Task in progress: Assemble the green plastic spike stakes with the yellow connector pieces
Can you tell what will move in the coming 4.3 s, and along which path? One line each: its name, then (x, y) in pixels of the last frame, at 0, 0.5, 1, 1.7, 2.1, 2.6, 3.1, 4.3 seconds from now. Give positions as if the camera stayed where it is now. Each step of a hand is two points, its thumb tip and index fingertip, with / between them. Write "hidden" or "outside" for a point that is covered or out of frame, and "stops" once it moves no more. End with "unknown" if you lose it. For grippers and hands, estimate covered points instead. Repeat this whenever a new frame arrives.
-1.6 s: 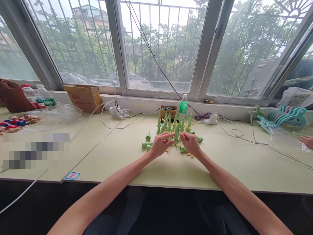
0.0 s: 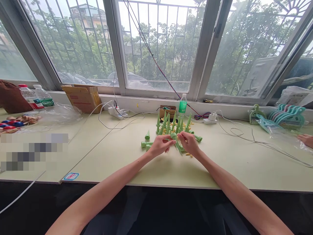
left hand: (176, 141)/(174, 144) (176, 141)/(173, 137) (170, 131)/(173, 145) (172, 133)/(177, 146) (177, 142)/(175, 141) (175, 143)/(172, 134) (175, 144)/(176, 136) (173, 134)/(170, 143)

